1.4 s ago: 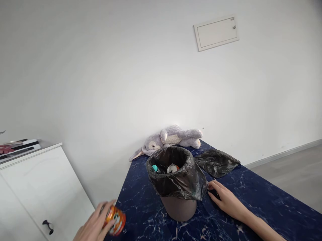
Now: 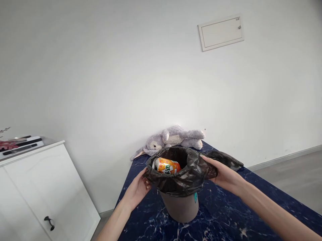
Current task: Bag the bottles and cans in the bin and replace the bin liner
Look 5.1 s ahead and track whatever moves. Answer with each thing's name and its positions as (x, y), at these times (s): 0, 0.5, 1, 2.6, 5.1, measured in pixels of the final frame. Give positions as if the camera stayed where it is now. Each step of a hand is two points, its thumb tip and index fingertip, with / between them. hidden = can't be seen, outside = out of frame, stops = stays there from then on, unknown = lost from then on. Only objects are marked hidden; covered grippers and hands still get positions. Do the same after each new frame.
black bin bag with bottles and cans: (180, 175) (171, 157) (167, 151) (184, 192) (168, 155)
left hand: (148, 168)/(147, 175) (132, 152)/(130, 156) (130, 133)/(126, 138) (110, 207)/(118, 210) (174, 162)/(153, 143)
right hand: (201, 158)/(198, 159) (200, 134)/(199, 135) (197, 114)/(197, 117) (251, 199)/(245, 202) unknown

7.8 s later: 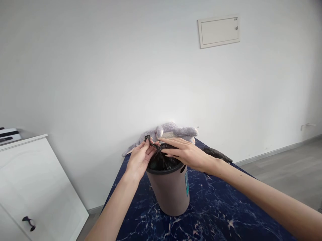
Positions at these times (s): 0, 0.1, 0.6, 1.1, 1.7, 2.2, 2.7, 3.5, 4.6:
black bin bag with bottles and cans: (163, 160) (162, 160) (164, 160) (157, 160) (161, 152) (180, 126) (231, 144) (244, 180) (241, 189)
empty black bin bag: (216, 157) (216, 157) (216, 157) (216, 157) (216, 157) (216, 157) (216, 157) (216, 157) (203, 156)
left hand: (151, 138)/(153, 140) (149, 139)/(150, 142) (143, 148)/(143, 153) (126, 163)/(134, 161) (139, 188)/(143, 194) (141, 189)/(144, 195) (143, 188)/(145, 194) stops
right hand: (169, 155)/(161, 154) (172, 155)/(163, 153) (178, 147)/(176, 155) (161, 166)/(160, 161) (161, 134)/(159, 135) (192, 97)/(192, 97) (251, 121)/(252, 121) (267, 168)/(270, 171) (200, 160)/(201, 159)

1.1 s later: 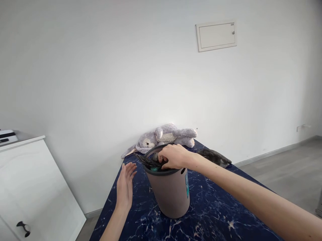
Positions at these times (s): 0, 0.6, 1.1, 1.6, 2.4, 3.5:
black bin bag with bottles and cans: (158, 161) (162, 154) (181, 128) (231, 145) (244, 181) (241, 190)
empty black bin bag: (215, 159) (215, 159) (215, 159) (215, 159) (215, 159) (203, 158)
left hand: (127, 165)/(134, 163) (139, 190)/(143, 197) (141, 192)/(145, 198) (143, 191)/(145, 196) stops
right hand: (162, 168)/(161, 162) (162, 135)/(160, 136) (192, 99)/(192, 99) (250, 122)/(250, 123) (266, 169)/(269, 172) (201, 161)/(201, 161)

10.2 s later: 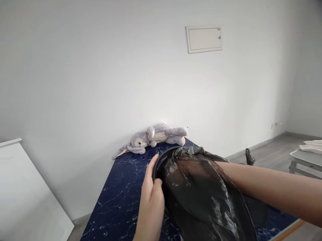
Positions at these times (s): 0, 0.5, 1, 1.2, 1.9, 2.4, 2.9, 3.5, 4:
empty black bin bag: hidden (185, 174) (189, 182) (177, 181) (173, 181) (175, 184) (173, 186) (170, 165) (191, 142)
taupe plastic waste bin: (170, 197) (172, 204) (179, 202) (179, 202) (179, 202) (178, 200) (176, 200) (173, 175) (193, 152)
left hand: (158, 175)/(156, 156) (149, 165)/(143, 153) (174, 187)/(181, 187) (151, 181)/(155, 191) (144, 170)/(148, 173) (164, 197)/(150, 171) (157, 224)/(148, 194) (143, 205)/(147, 200) (144, 206)/(151, 206)

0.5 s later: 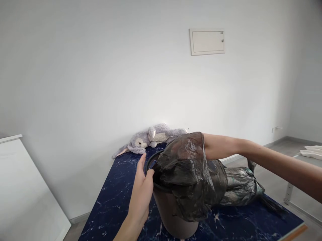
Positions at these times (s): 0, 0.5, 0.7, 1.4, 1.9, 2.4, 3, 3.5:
empty black bin bag: (189, 174) (192, 183) (180, 181) (174, 181) (177, 185) (175, 187) (172, 165) (193, 143)
taupe plastic waste bin: (174, 204) (184, 202) (184, 202) (184, 202) (182, 200) (179, 200) (176, 175) (195, 153)
left hand: (151, 164)/(145, 152) (178, 187)/(185, 187) (155, 180)/(158, 190) (145, 169)/(150, 172) (166, 197)/(151, 171) (158, 225)/(148, 194) (143, 204)/(147, 200) (145, 206)/(151, 206)
right hand: (184, 157)/(171, 157) (170, 152)/(177, 156) (176, 149)/(185, 151) (181, 142)/(176, 156) (197, 175)/(188, 143) (203, 190)/(198, 147) (176, 165)/(178, 162) (192, 142)/(193, 140)

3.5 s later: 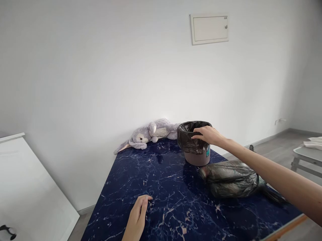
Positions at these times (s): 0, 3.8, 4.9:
black bin bag with bottles and cans: (231, 179) (231, 179) (201, 184)
left hand: (146, 199)/(152, 198) (158, 227)/(158, 208) (158, 228)/(160, 210)
right hand: (192, 136)/(194, 134) (217, 150)/(207, 149) (227, 177)/(223, 178)

